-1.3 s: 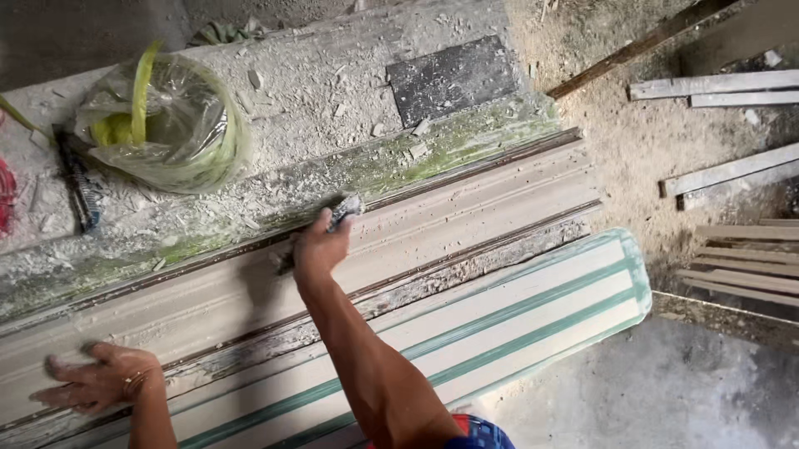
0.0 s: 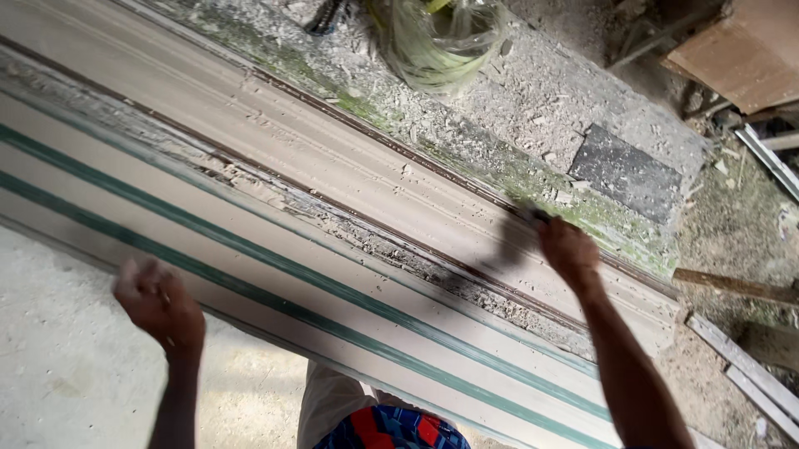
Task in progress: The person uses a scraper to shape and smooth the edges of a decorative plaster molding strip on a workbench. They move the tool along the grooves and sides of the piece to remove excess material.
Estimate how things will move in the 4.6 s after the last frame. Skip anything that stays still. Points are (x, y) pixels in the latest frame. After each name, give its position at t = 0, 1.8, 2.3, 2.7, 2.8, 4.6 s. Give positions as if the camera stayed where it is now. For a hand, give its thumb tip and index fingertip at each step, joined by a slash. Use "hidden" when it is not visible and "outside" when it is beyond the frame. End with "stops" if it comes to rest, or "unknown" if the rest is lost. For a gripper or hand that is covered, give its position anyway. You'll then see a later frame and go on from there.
plaster-covered metal scraper: (539, 218) (602, 241) (678, 268) (634, 247) (549, 214) (192, 14)
right hand: (538, 226)/(546, 235) (603, 258)/(596, 246) (679, 280)/(667, 264) (636, 249)/(608, 239) (551, 218)/(548, 209) (182, 23)/(204, 20)

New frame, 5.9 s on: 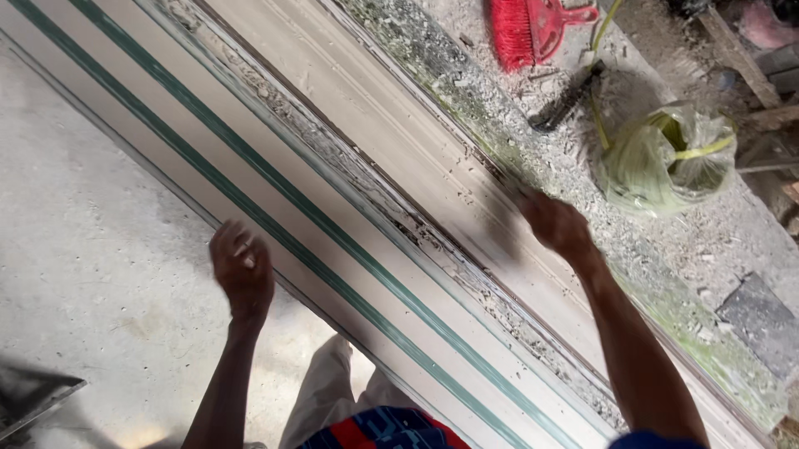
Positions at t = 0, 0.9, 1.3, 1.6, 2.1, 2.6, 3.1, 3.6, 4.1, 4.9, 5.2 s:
plaster-covered metal scraper: (519, 191) outside (503, 188) (359, 39) (513, 182) (342, 11) (456, 118) (456, 123) outside outside (366, 35)
left hand: (258, 243)/(245, 230) outside outside outside outside outside outside (250, 1)/outside outside outside outside
right hand: (512, 208)/(516, 196) outside (492, 195)/(500, 192) (353, 63)/(364, 52) (506, 187)/(516, 201) (349, 31)/(348, 14) (444, 112)/(452, 125) (439, 126)/(444, 142) outside outside (355, 30)/(361, 37)

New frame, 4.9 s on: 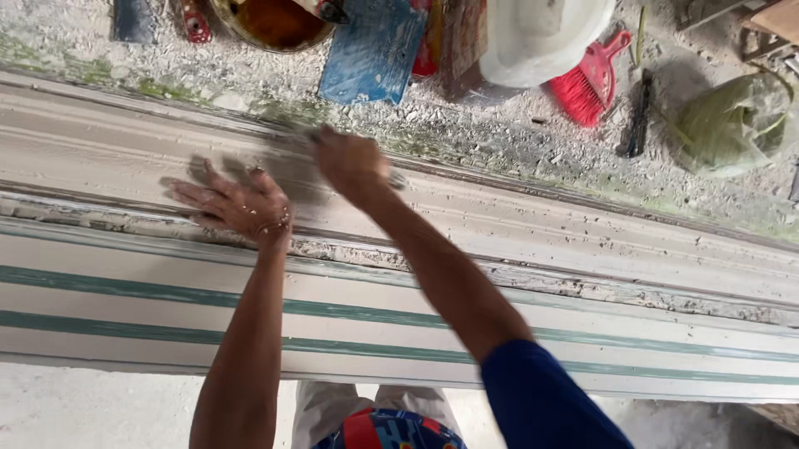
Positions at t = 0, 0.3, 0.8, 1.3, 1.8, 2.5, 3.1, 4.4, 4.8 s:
plaster-covered metal scraper: (318, 137) (491, 176) (550, 202) (369, 167) (425, 183) (312, 153) (333, 143) (349, 153) (402, 161)
left hand: (254, 173)/(204, 166) (244, 172)/(198, 165) (245, 180)/(190, 173) (238, 173)/(185, 171) (239, 174)/(191, 167) (73, 139)/(9, 147) (64, 125)/(0, 132) (54, 127)/outside (42, 135)/outside
right hand: (331, 159)/(343, 171) (488, 182)/(475, 173) (560, 221)/(541, 206) (376, 179)/(376, 172) (422, 192)/(414, 178) (312, 169)/(332, 160) (334, 146)/(349, 149) (341, 153)/(372, 171) (401, 169)/(420, 172)

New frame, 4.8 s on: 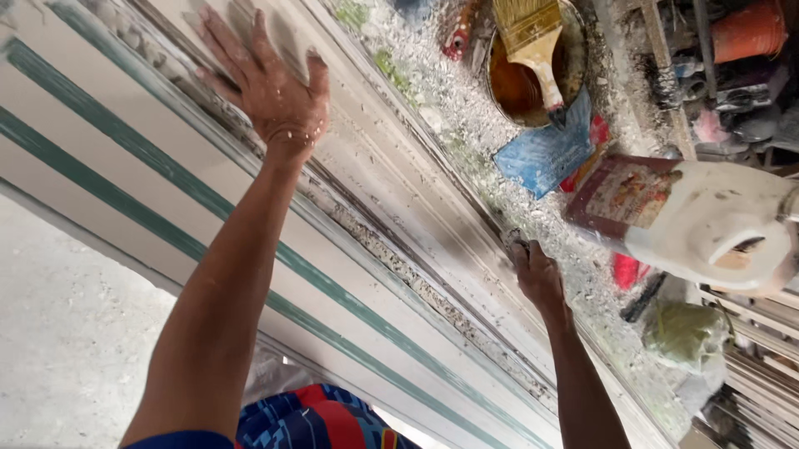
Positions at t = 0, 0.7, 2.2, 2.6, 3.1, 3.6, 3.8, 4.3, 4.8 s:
plaster-covered metal scraper: (518, 244) (511, 223) (428, 144) (324, 14) (367, 77) (340, 36) outside outside outside
left hand: (313, 56)/(258, 14) (316, 53)/(266, 9) (310, 56)/(260, 10) (314, 62)/(261, 15) outside outside outside outside outside
right hand: (518, 253)/(523, 261) (503, 219)/(495, 233) (423, 155)/(417, 137) (314, 31)/(322, 28) (351, 77)/(362, 68) (322, 30)/(327, 22) outside outside outside

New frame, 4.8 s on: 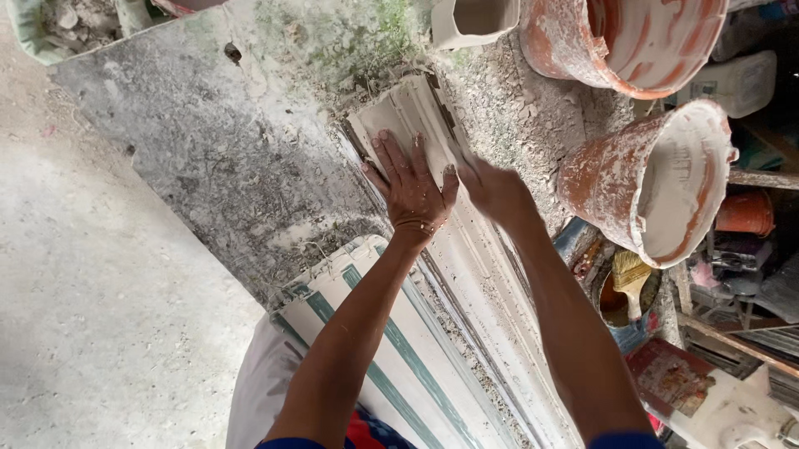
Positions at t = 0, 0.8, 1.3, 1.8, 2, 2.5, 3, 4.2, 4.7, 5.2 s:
plaster-covered metal scraper: (468, 163) (482, 178) (502, 247) (494, 204) (526, 292) (510, 236) (442, 98) (604, 447) (559, 349) (445, 107)
left hand: (449, 177)/(415, 140) (448, 179)/(415, 142) (443, 179)/(415, 141) (443, 179)/(419, 140) (441, 180)/(416, 142) (439, 182)/(418, 144) (430, 182)/(409, 147) (424, 180)/(402, 146) (420, 171)/(391, 139) (424, 176)/(402, 145)
right hand: (459, 172)/(462, 164) (477, 181)/(485, 196) (492, 263)/(499, 249) (490, 231)/(486, 205) (519, 303)/(522, 299) (499, 257)/(499, 245) (438, 133)/(449, 135) (604, 443)/(593, 446) (551, 364)/(552, 349) (445, 134)/(446, 130)

